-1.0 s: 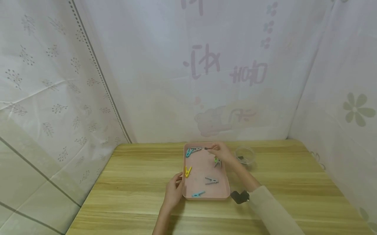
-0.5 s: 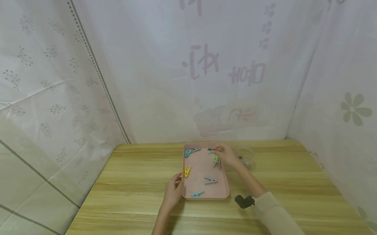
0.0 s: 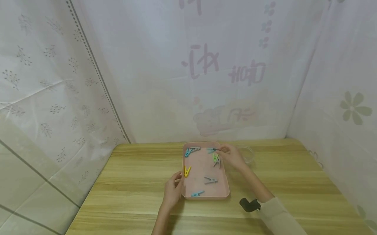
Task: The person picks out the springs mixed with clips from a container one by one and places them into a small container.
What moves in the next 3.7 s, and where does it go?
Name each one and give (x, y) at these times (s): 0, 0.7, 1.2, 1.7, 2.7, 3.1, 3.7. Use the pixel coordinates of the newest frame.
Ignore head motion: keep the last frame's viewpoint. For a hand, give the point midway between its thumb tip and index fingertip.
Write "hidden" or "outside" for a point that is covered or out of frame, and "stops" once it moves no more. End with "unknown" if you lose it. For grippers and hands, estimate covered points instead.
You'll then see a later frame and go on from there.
small dark metal spring: (216, 149) (221, 149) (228, 151) (234, 151) (239, 153) stops
right hand: (225, 150) (231, 152) (237, 152) (243, 154) (249, 156) stops

